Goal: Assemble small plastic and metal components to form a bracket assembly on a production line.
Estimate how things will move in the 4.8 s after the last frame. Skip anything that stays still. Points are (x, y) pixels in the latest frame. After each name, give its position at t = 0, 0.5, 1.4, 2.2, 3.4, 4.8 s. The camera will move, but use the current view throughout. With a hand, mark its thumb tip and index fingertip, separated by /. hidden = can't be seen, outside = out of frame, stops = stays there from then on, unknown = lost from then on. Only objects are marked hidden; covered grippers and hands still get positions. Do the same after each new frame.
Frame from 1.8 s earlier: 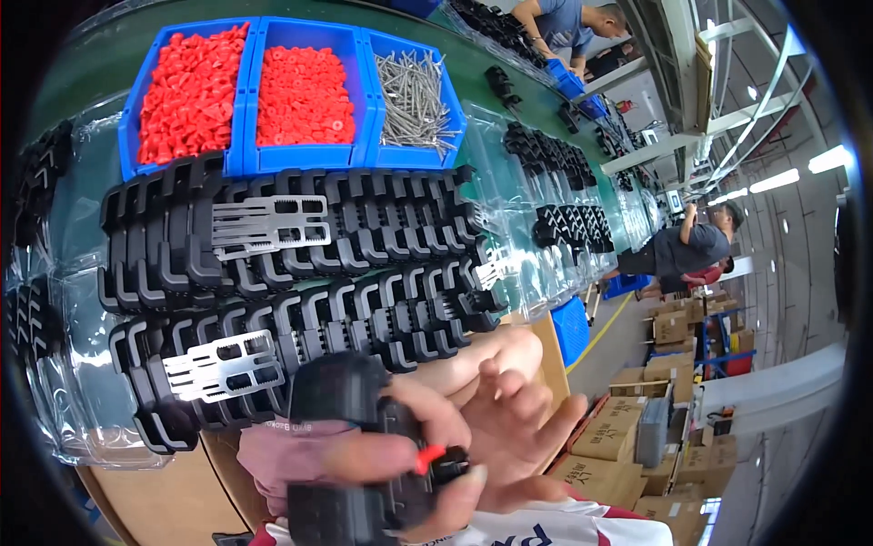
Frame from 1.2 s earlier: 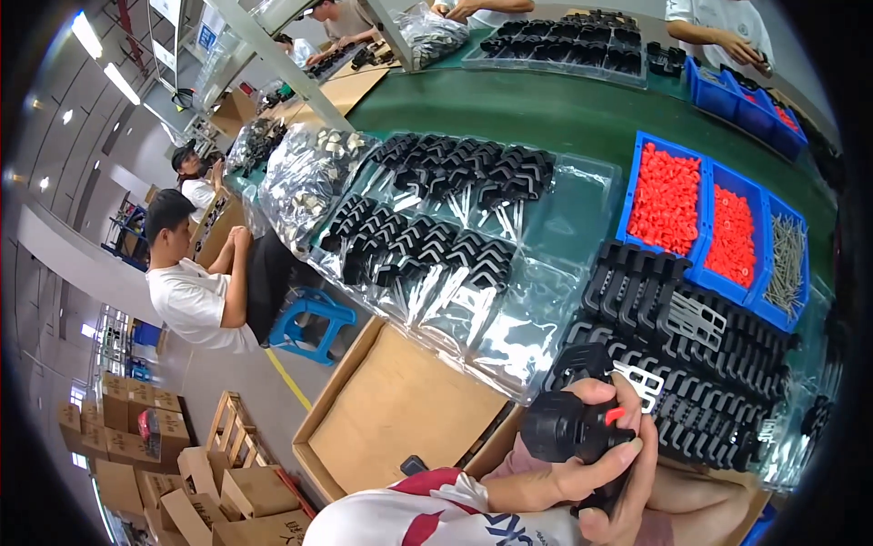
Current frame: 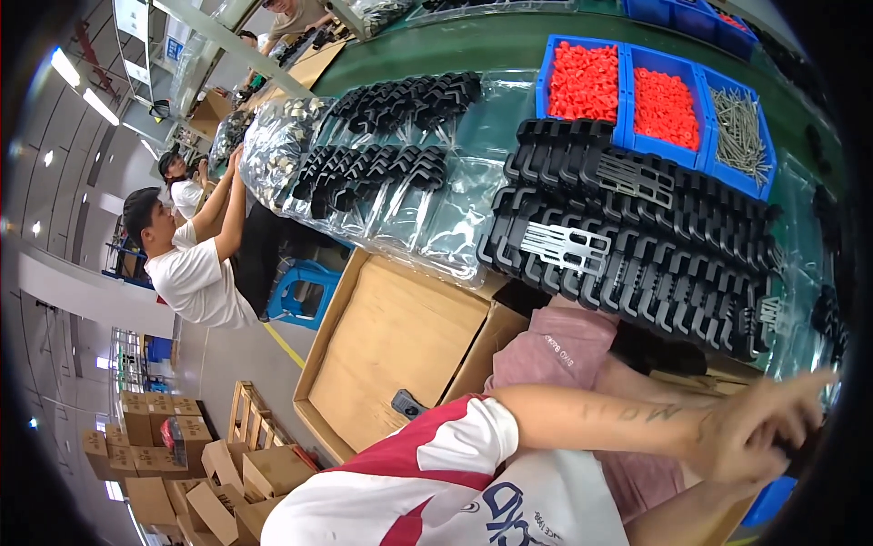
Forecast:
black plastic bracket body with red gear: (798, 444) (826, 327) (821, 218) (833, 238) (819, 228) (709, 353)

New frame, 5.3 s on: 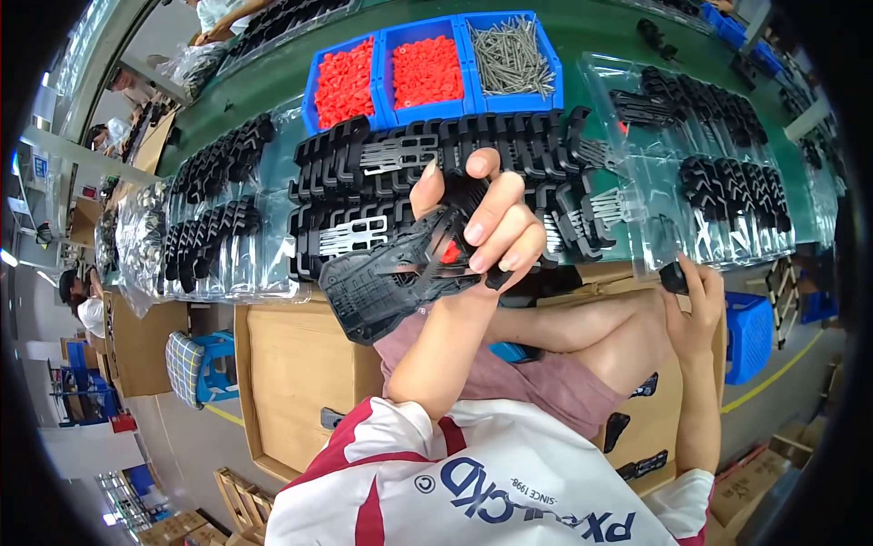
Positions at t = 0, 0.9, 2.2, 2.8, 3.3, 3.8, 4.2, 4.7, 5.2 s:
black plastic bracket body with red gear: (391, 280) (431, 286) (556, 278) (528, 298) (525, 270) (535, 277) (537, 278) (531, 273) (510, 276)
black clamp arm with toothed metal strip: (488, 273) (491, 255) (595, 262) (573, 266) (671, 235) (668, 236) (680, 228) (661, 221) (629, 233)
black clamp arm with toothed metal strip: (461, 198) (451, 209) (540, 260) (519, 253) (500, 213) (514, 218) (511, 221) (504, 216) (484, 222)
black clamp arm with toothed metal strip: (672, 273) (649, 220) (662, 229) stops
left hand: (429, 173)/(470, 164) (432, 190)/(472, 177) (555, 287)/(567, 266) (536, 277)/(551, 282) (522, 245)/(537, 243) (537, 256)/(549, 251) (536, 257)/(547, 251) (530, 253)/(543, 244) (502, 254)/(524, 247)
right hand: (668, 284)/(680, 254) (644, 236)/(658, 205) (576, 280)/(614, 228) (577, 276)/(578, 224) (643, 239)/(698, 215) (628, 227)/(703, 222) (656, 230)/(700, 216) (699, 245)/(647, 201) (665, 258)/(625, 207)

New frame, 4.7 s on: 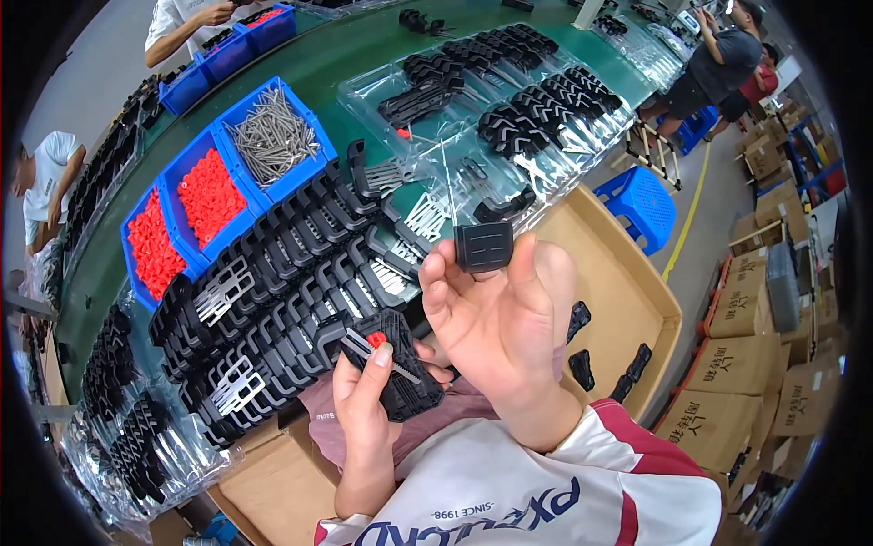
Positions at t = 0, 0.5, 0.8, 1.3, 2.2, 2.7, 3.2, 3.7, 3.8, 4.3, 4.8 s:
black plastic bracket body with red gear: (396, 366) (381, 376) (368, 375) (376, 380) (380, 376) (388, 371) (403, 377) (394, 368) (389, 366) (379, 363) (386, 369)
black clamp arm with toothed metal strip: (483, 246) (456, 284) (453, 311) (434, 284) (406, 301) (405, 327) (434, 335) (420, 322) (416, 318) (395, 315) (398, 321)
black clamp arm with toothed metal strip: (337, 334) (327, 345) (322, 335) (340, 335) (343, 330) (360, 327) (429, 180) (444, 327) (444, 323) (486, 266) (466, 251)
left hand: (381, 352)/(389, 330) (360, 364)/(377, 340) (331, 358)/(369, 322) (334, 359)/(382, 315) (396, 383)/(386, 318) (401, 365)/(405, 347) (417, 372)/(413, 323) (400, 364)/(394, 305) (396, 361)/(388, 303) (386, 359)/(373, 309) (393, 363)/(376, 315)
right hand: (539, 237)/(456, 238) (506, 287)/(438, 256) (476, 321)/(454, 258) (459, 262)/(420, 245) (418, 294)/(398, 270) (402, 319)/(384, 286) (437, 145)/(393, 154) (437, 289)/(408, 294) (433, 291)/(408, 291) (446, 296)/(492, 224) (420, 269)/(487, 227)

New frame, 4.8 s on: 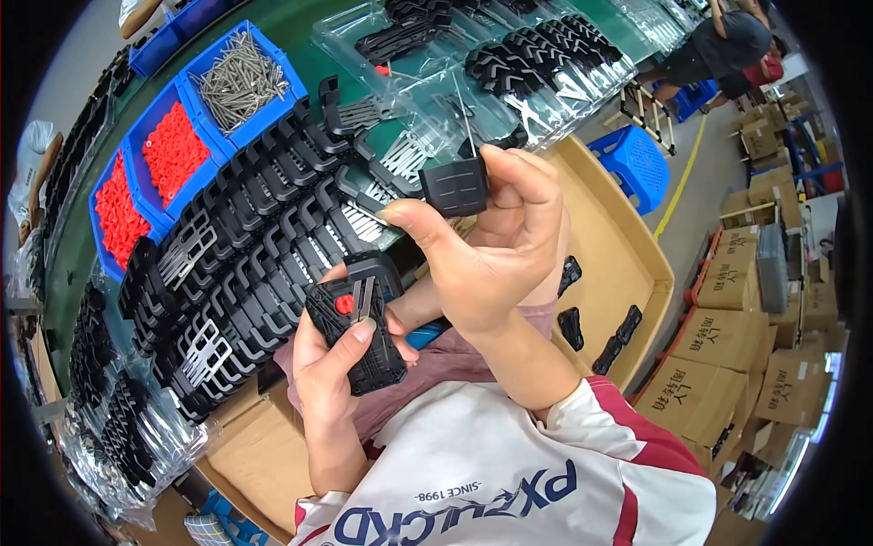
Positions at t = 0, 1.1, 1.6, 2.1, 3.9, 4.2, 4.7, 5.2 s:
black plastic bracket body with red gear: (357, 334) (370, 353) (368, 336) (364, 334) (368, 345) (368, 344) (372, 329) (385, 336)
black clamp arm with toothed metal strip: (372, 276) (406, 313) (390, 299) (388, 301) (407, 307) (406, 305) (412, 293) (430, 299)
black clamp arm with toothed metal strip: (456, 184) (494, 270) (443, 262) (433, 260) (500, 254) (462, 279) (458, 260) (458, 262)
left hand: (366, 327)/(346, 268) (383, 358)/(375, 328) (374, 336)/(374, 315) (369, 333)/(369, 311) (371, 357)/(375, 330) (373, 355)/(374, 328) (373, 342)/(375, 315) (391, 348)/(392, 320)
right hand: (397, 209)/(485, 153) (496, 277)/(509, 255) (455, 254)/(458, 222) (440, 240)/(437, 230) (527, 270)/(499, 209) (470, 255)/(464, 240) (450, 231)/(447, 239) (453, 233)/(452, 242)

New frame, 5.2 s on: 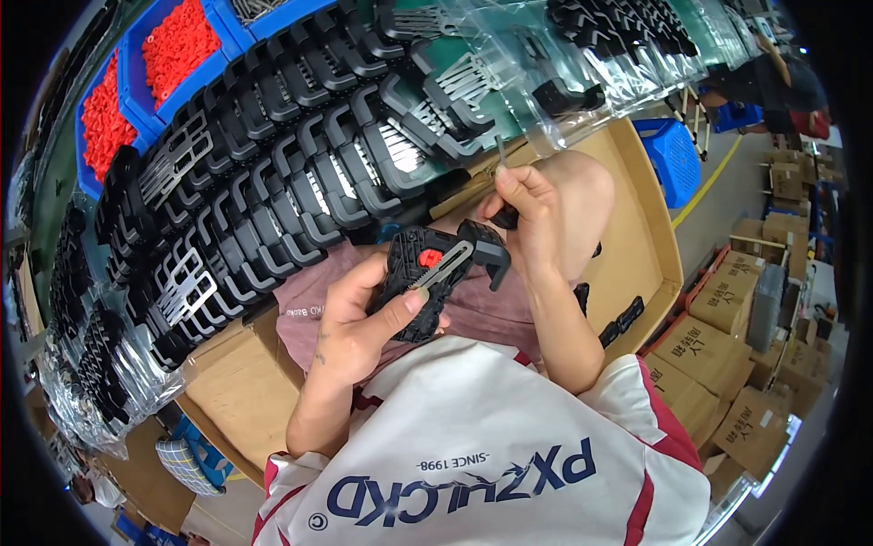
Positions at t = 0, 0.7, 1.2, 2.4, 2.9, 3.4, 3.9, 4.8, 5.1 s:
black plastic bracket body with red gear: (419, 284) (404, 309) (408, 297) (398, 300) (397, 297) stops
black clamp arm with toothed metal strip: (482, 248) (465, 270) (478, 260) (473, 242) (469, 232) stops
black clamp arm with toothed metal strip: (505, 209) (589, 249) (433, 187) (366, 232) (361, 222) (362, 216) (354, 235) (342, 244) (336, 251)
left hand: (424, 300)/(429, 266) (404, 321)/(411, 289) (410, 311)/(417, 285) (383, 325)/(410, 267) (406, 320)/(413, 269) (399, 311)/(405, 273) (396, 293)/(404, 281) (410, 311)/(403, 278) (406, 308)/(401, 277)
right hand: (507, 176)/(503, 185) (585, 296)/(610, 172) (508, 67)/(375, 168) (328, 211)/(431, 213) (315, 214)/(414, 204) (317, 204)/(405, 200) (294, 209)/(398, 226) (268, 197)/(384, 237) (259, 207)/(373, 245)

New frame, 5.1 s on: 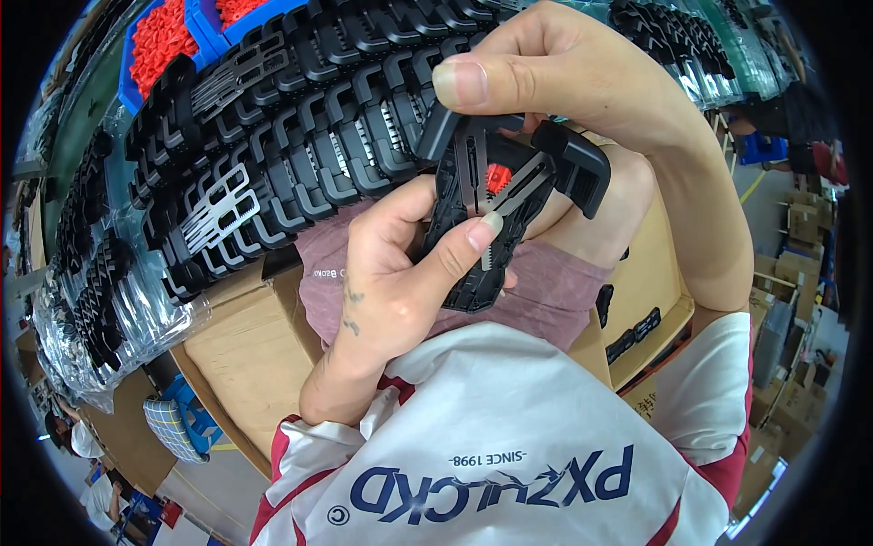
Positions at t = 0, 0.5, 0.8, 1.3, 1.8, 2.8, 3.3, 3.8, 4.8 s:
black plastic bracket body with red gear: (479, 222) (485, 226) (480, 224) (467, 227) (487, 220) (471, 214) (462, 195) (466, 237) (479, 280)
black clamp arm with toothed metal strip: (569, 161) (570, 159) (563, 160) (546, 168) (551, 181) (517, 200) (511, 191) (518, 230) (536, 250)
black clamp arm with toothed metal strip: (464, 128) (463, 125) (456, 116) (441, 146) (529, 61) (574, 147) (550, 136) (541, 155) (619, 225)
left hand: (497, 234)/(493, 202) (482, 218)/(496, 200) (480, 211)/(494, 202) (477, 224)/(482, 205) (507, 232)/(504, 204) (481, 214)/(483, 202) (471, 196)/(474, 181) (474, 232)/(476, 222) (493, 281)/(493, 254)
right hand: (411, 44)/(487, 145) (409, 33)/(491, 141) (401, 12)/(487, 113) (407, 118)/(496, 153) (526, 11)/(497, 30) (574, 135)/(584, 145) (556, 116)/(566, 131) (548, 128)/(557, 139) (596, 272)/(646, 186)

